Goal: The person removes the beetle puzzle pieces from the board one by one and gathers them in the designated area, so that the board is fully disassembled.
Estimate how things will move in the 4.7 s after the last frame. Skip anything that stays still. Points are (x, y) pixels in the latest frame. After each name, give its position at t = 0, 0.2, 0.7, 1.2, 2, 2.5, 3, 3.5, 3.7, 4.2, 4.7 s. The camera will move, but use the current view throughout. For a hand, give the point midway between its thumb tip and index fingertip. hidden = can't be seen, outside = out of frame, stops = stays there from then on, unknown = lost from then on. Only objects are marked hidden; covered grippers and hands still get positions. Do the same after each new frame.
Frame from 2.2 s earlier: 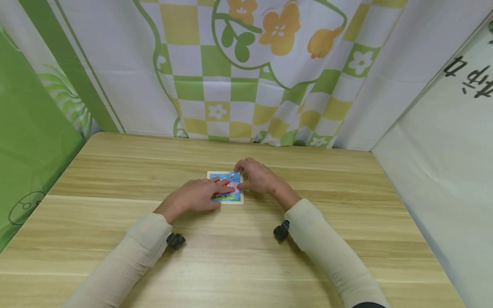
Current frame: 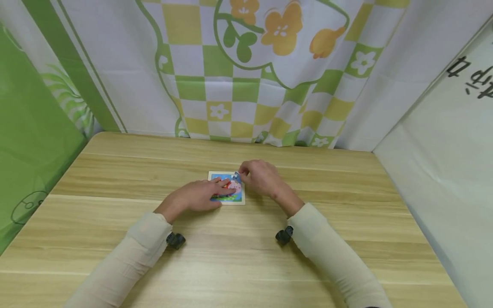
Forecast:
blue puzzle piece with white spot: (236, 176) (238, 175) (249, 173) (275, 174) (312, 175) (322, 176) stops
right hand: (243, 174) (245, 172) (255, 168) (280, 168) (315, 169) (325, 171) stops

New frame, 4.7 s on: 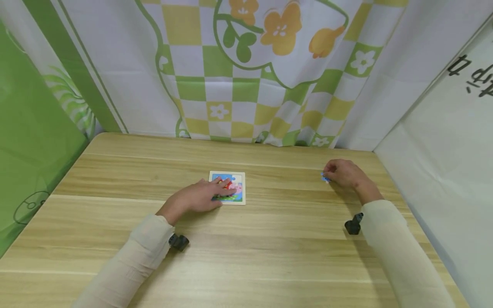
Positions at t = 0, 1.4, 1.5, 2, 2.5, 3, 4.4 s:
right hand: (327, 174) (283, 167) (276, 169) (250, 177) (241, 178) (240, 181) (236, 172)

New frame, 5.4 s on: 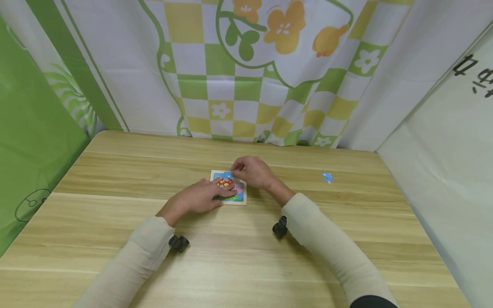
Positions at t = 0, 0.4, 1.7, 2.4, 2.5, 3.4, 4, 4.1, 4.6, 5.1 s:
blue puzzle piece with red edge: (227, 175) (234, 174) (280, 171) (300, 172) (303, 174) stops
right hand: (235, 172) (242, 170) (288, 167) (309, 167) (310, 168) (310, 171) (309, 171) (308, 171) (304, 170) (283, 169)

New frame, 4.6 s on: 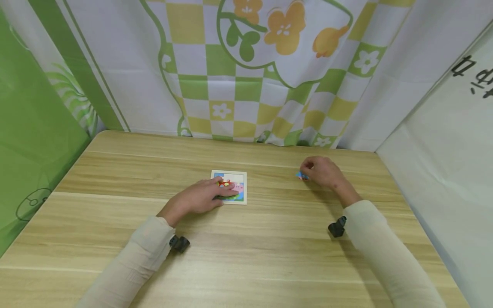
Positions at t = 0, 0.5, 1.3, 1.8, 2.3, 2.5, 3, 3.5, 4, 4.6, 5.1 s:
blue puzzle piece with yellow tab: (219, 175) (219, 175) (219, 175) (219, 175) (219, 175) (219, 175) (219, 175) (219, 176) (220, 177) (221, 172) (233, 167)
right hand: (304, 170) (283, 169) (241, 175) (232, 177) (232, 179) (231, 179) (230, 179) (228, 174) (228, 173) (228, 167) (240, 161)

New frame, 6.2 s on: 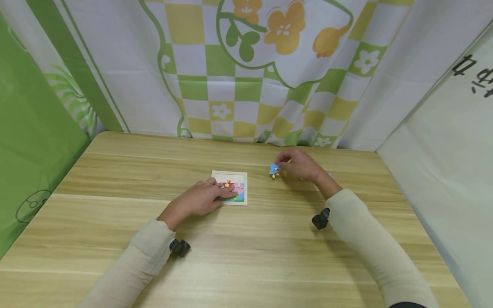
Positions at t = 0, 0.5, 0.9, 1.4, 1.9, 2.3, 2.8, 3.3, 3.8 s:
right hand: (281, 164) (287, 166) (287, 168) (288, 167) (289, 168) (289, 168) (285, 168) (265, 177) (253, 183)

